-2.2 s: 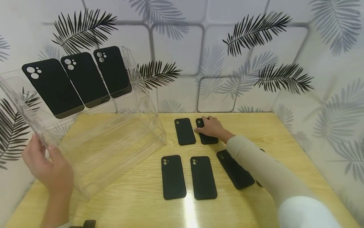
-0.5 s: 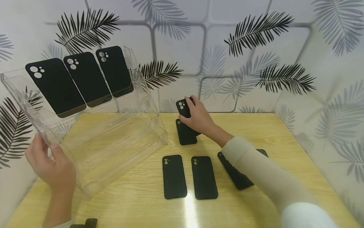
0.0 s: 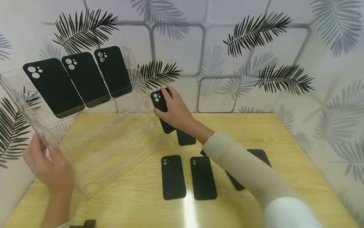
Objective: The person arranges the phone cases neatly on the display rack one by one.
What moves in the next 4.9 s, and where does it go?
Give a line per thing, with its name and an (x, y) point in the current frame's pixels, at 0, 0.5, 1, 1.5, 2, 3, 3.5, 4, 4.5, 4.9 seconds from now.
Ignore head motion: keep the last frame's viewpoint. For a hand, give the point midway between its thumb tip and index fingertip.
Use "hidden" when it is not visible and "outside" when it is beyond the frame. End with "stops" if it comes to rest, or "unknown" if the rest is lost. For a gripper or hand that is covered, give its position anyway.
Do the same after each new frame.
black phone case: (165, 111) (142, 96) (123, 84) (117, 86) (117, 91) (120, 97) stops
right hand: (161, 99) (140, 85) (122, 73) (117, 76) (117, 81) (119, 87) (135, 95) (165, 101) (179, 108) (180, 114)

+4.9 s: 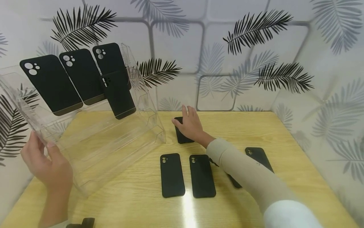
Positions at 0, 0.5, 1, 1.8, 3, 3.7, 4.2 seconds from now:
black phone case: (184, 130) (183, 130) (183, 129) (183, 127) (175, 119) (158, 118) (128, 116)
right hand: (179, 112) (179, 119) (179, 121) (180, 116) (175, 108) (157, 106) (130, 102)

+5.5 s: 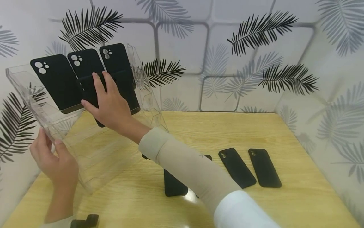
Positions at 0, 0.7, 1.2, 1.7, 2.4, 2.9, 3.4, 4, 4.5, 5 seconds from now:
black phone case: (98, 99) (136, 178) (136, 178) (136, 178) (142, 185) (141, 185) (139, 182) (132, 153) (112, 122) (101, 98)
right hand: (97, 90) (104, 100) (120, 119) (131, 142) (134, 176) (134, 181) (133, 175) (127, 144) (113, 109) (103, 85)

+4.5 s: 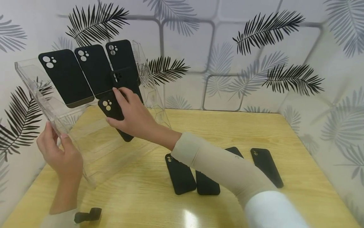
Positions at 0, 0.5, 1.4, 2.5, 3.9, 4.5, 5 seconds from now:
black phone case: (118, 117) (107, 94) (105, 98) (106, 98) stops
right hand: (118, 105) (108, 82) (104, 87) (106, 84) (227, 124) (250, 145) (253, 151)

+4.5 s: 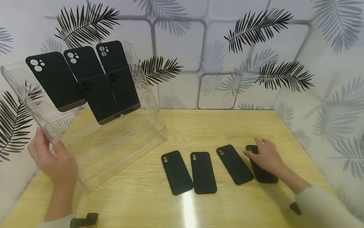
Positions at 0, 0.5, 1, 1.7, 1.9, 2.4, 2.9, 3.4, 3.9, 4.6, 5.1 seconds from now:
black phone case: (262, 164) (262, 164) (257, 158) (226, 136) (214, 137) (179, 132) (144, 122) (110, 118) (83, 111) (65, 104) (68, 109)
right hand: (245, 143) (247, 148) (244, 141) (217, 123) (205, 122) (172, 119) (139, 109) (111, 104) (83, 98) (64, 93) (68, 101)

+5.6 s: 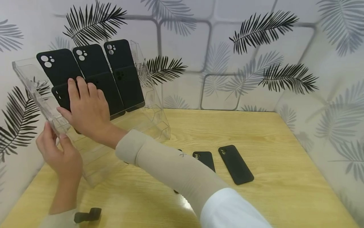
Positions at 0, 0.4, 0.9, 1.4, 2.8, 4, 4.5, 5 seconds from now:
black phone case: (236, 165) (236, 165) (236, 165) (236, 165) (236, 164) (233, 162) (221, 149) (196, 141)
right hand: (76, 96) (75, 97) (102, 115) (146, 125) (226, 148) (221, 147) (211, 134) (189, 129)

